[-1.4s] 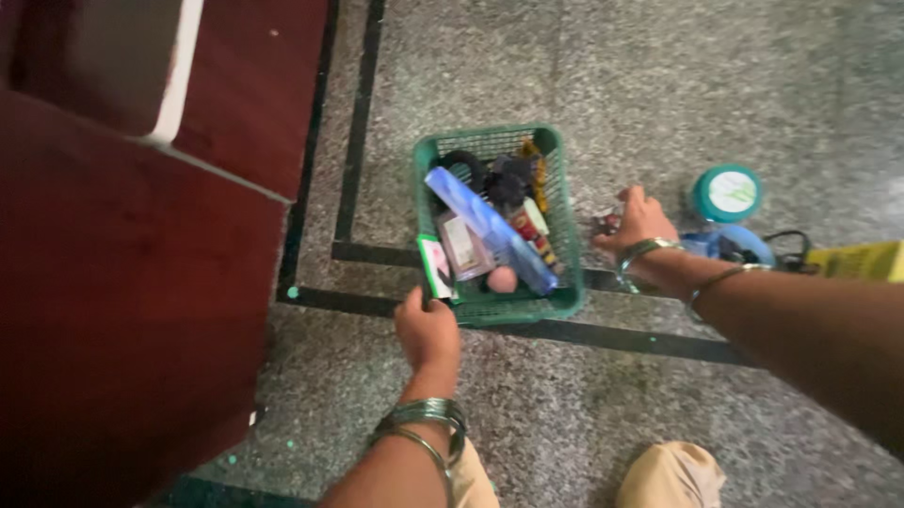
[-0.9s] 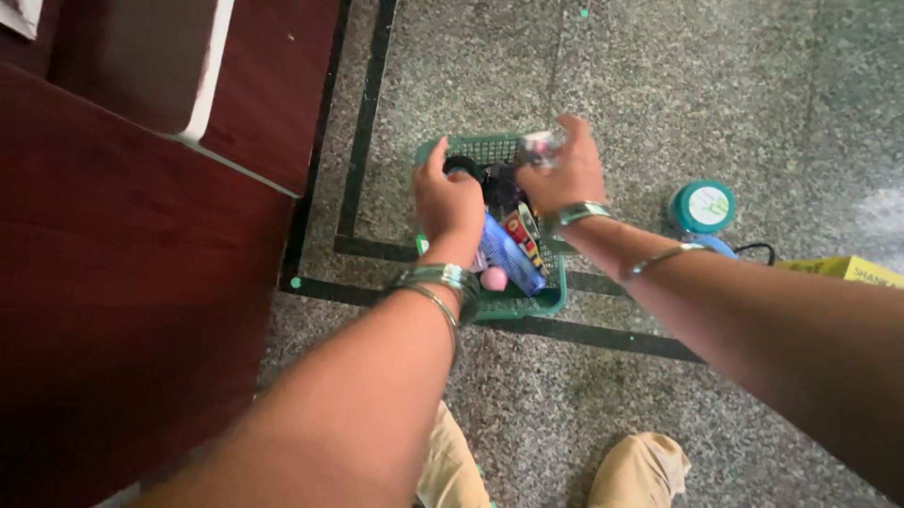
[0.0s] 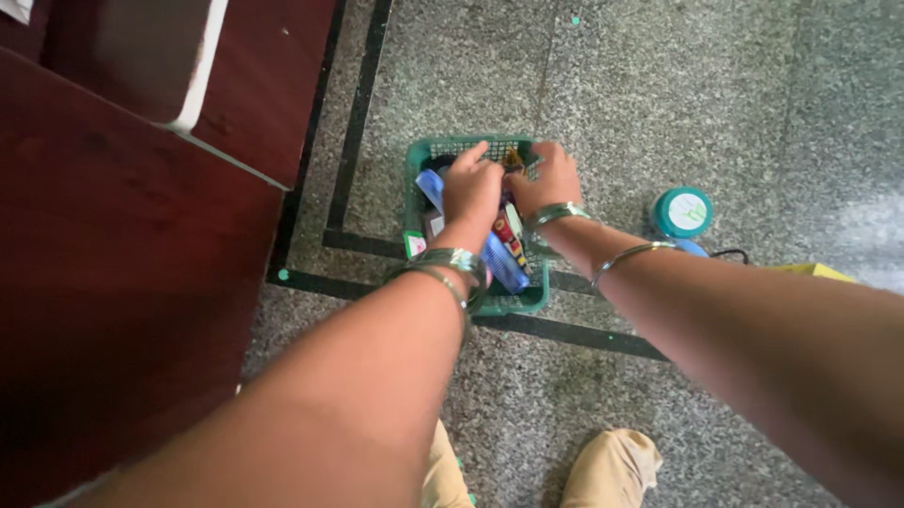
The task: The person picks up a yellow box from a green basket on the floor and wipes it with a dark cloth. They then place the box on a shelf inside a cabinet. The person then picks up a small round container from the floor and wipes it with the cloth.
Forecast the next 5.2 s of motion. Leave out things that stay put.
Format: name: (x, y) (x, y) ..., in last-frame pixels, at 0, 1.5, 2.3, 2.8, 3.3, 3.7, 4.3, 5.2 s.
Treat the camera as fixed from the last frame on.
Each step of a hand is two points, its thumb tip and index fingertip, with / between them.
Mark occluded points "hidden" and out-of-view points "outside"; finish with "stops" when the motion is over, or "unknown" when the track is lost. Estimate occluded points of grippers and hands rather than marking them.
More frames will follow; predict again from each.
yellow Shanka Pushpi box: (811, 271) (806, 257) (803, 241) (691, 182) (383, 194) outside hidden hidden
small clear plastic case with red label: (510, 172) (433, 192) stops
left hand: (496, 164)/(485, 140) (803, 212)/(790, 219) (749, 179)/(717, 182) (600, 146)/(623, 153) (427, 147)/(473, 117) (313, 67)/(348, 30) outside outside
right hand: (513, 178)/(538, 151) (759, 227)/(842, 238) (772, 234)/(831, 217) (652, 198)/(733, 90) (408, 187)/(447, 78) (250, 96)/outside outside unknown

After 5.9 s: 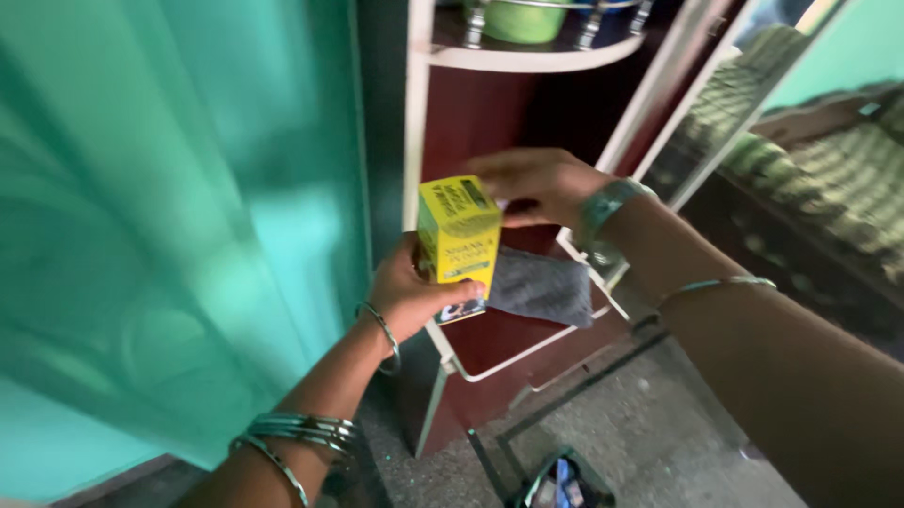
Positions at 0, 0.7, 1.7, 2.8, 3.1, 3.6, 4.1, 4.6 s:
yellow Shanka Pushpi box: (459, 247) (465, 246) (335, 104) outside (16, 163) (62, 124) (114, 82) (109, 49)
dark grey cloth: (537, 286) (563, 255) (489, 241) (176, 144) (219, 174) (308, 187) outside hidden
left hand: (480, 290)/(445, 244) (490, 284)/(440, 241) (391, 152)/(330, 104) outside outside/(12, 139) (26, 72)/(60, 100) outside/(126, 64) outside
right hand: (488, 190)/(473, 170) (520, 301)/(501, 245) (486, 261)/(493, 247) (279, 71)/(275, 103) (223, 96)/(254, 109) (286, 104)/(320, 107) outside outside

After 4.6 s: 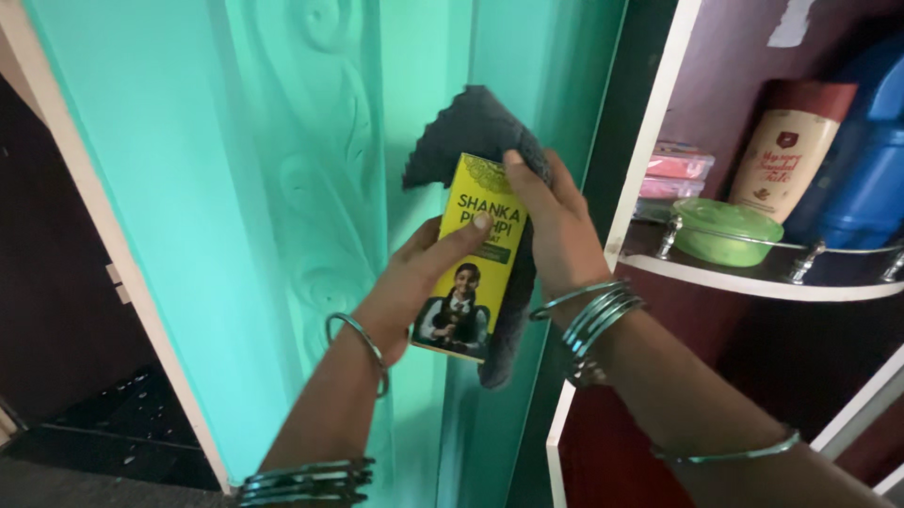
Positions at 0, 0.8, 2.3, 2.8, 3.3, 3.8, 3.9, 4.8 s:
yellow Shanka Pushpi box: (472, 257) (472, 272) (444, 215) (383, 120) (433, 192) (452, 203) (455, 209) (449, 214)
dark grey cloth: (506, 155) (537, 287) (485, 222) (435, 178) (472, 286) (486, 314) (489, 319) (487, 322)
left hand: (481, 221)/(481, 226) (488, 245)/(470, 246) (429, 171)/(468, 177) (372, 105)/(426, 116) (392, 134)/(453, 137) (411, 148)/(461, 154) (413, 156)/(459, 160) (444, 179)/(443, 188)
right hand: (514, 156)/(496, 151) (467, 160)/(465, 172) (501, 136)/(467, 150) (416, 206)/(411, 167) (437, 163)/(426, 112) (463, 125)/(452, 92) (465, 132)/(454, 99) (481, 195)/(460, 192)

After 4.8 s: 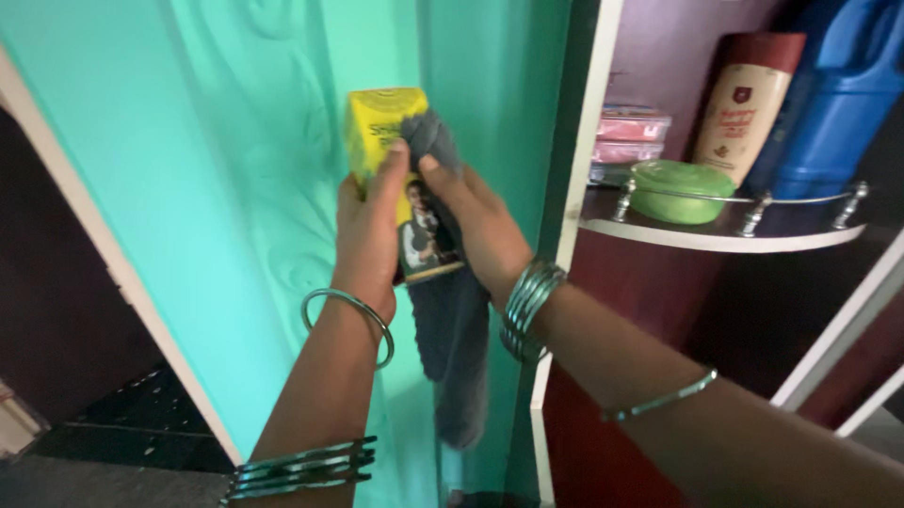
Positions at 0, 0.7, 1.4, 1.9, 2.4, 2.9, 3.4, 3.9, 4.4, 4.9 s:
yellow Shanka Pushpi box: (404, 186) (453, 190) (436, 201) (402, 191) (434, 196) (449, 233) (443, 191) (438, 161) (502, 147) (571, 22)
dark grey cloth: (452, 294) (498, 258) (491, 224) (457, 250) (470, 127) (439, 140) (506, 207) (500, 197) (565, 199) (619, 120)
left hand: (393, 148)/(398, 160) (437, 155)/(471, 170) (428, 147)/(426, 162) (412, 136)/(395, 141) (469, 193)/(433, 165) (478, 198)/(437, 162) (481, 197)/(446, 165) (481, 175)/(430, 138) (553, 163)/(509, 120) outside/(589, 2)
right hand: (432, 162)/(415, 163) (504, 116)/(468, 128) (462, 113)/(443, 126) (453, 121)/(433, 136) (412, 125)/(413, 112) (404, 165)/(412, 116) (443, 89)/(446, 114) (430, 54)/(429, 88) (516, 32)/(509, 95) outside

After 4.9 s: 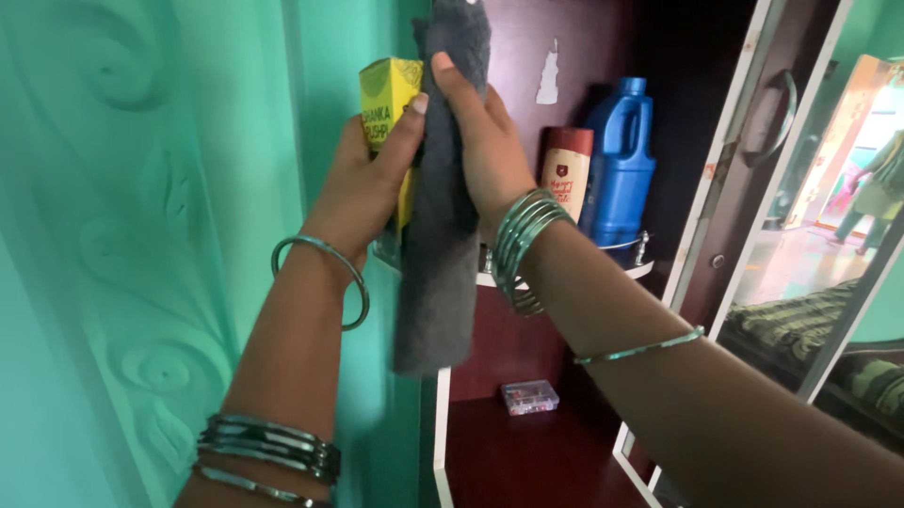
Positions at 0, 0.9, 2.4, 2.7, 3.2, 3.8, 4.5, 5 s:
yellow Shanka Pushpi box: (391, 134) (380, 201) (226, 249) (228, 259) (216, 244) (222, 240) (214, 231) (240, 245)
dark grey cloth: (442, 205) (437, 333) (281, 317) (287, 315) (300, 323) (329, 240) (349, 202) (384, 200)
left hand: (419, 109)/(407, 119) (376, 134)/(383, 155) (244, 200)/(234, 184) (217, 196)/(224, 202) (165, 163)/(188, 189) (148, 153)/(234, 185) (113, 131)/(234, 155) (147, 144)/(267, 161)
right hand: (448, 63)/(435, 81) (423, 221)/(422, 223) (221, 154)/(268, 134) (233, 184)/(277, 151) (308, 234)/(288, 248) (356, 164)/(321, 170) (341, 165)/(307, 167) (387, 144)/(358, 151)

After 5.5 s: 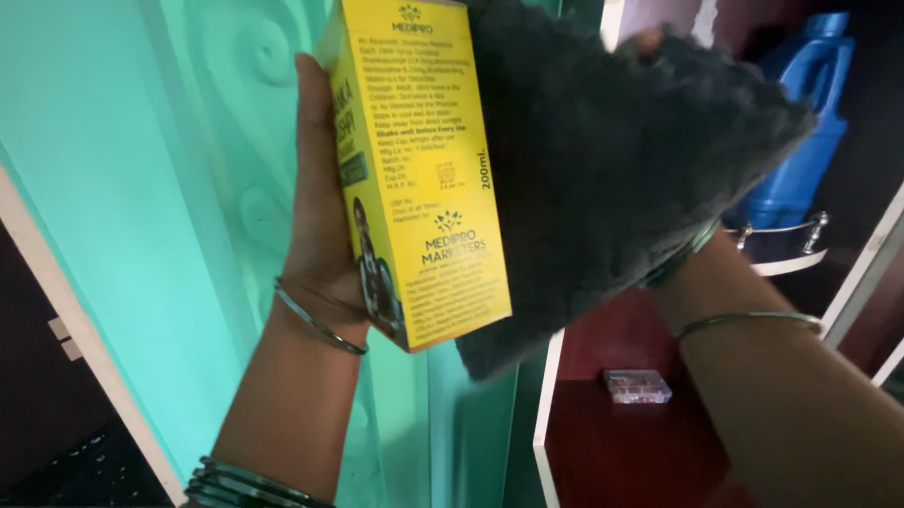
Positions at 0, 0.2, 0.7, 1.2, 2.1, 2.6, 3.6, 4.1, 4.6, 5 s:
yellow Shanka Pushpi box: (417, 172) (440, 183) (440, 210) (400, 215) (394, 184) (431, 208) (477, 222) (532, 214) (523, 209) (460, 228)
dark grey cloth: (600, 169) (598, 176) (544, 212) (560, 233) (569, 300) (442, 125) (539, 211) (584, 126) (560, 149) (510, 200)
left hand: (303, 79)/(413, 85) (333, 75)/(454, 81) (361, 94)/(469, 102) (310, 111)/(415, 106) (315, 101)/(388, 117) (376, 108)/(426, 143) (523, 170)/(488, 150) (541, 126)/(542, 135) (501, 88)/(547, 106) (442, 131)/(464, 164)
right hand: (637, 85)/(605, 60) (579, 63)/(548, 47) (551, 62)/(538, 76) (561, 85)/(571, 85) (543, 198)/(528, 186) (448, 156)/(441, 131) (500, 104)/(489, 107) (576, 132)/(568, 104) (564, 195)/(582, 118) (496, 206)/(485, 187)

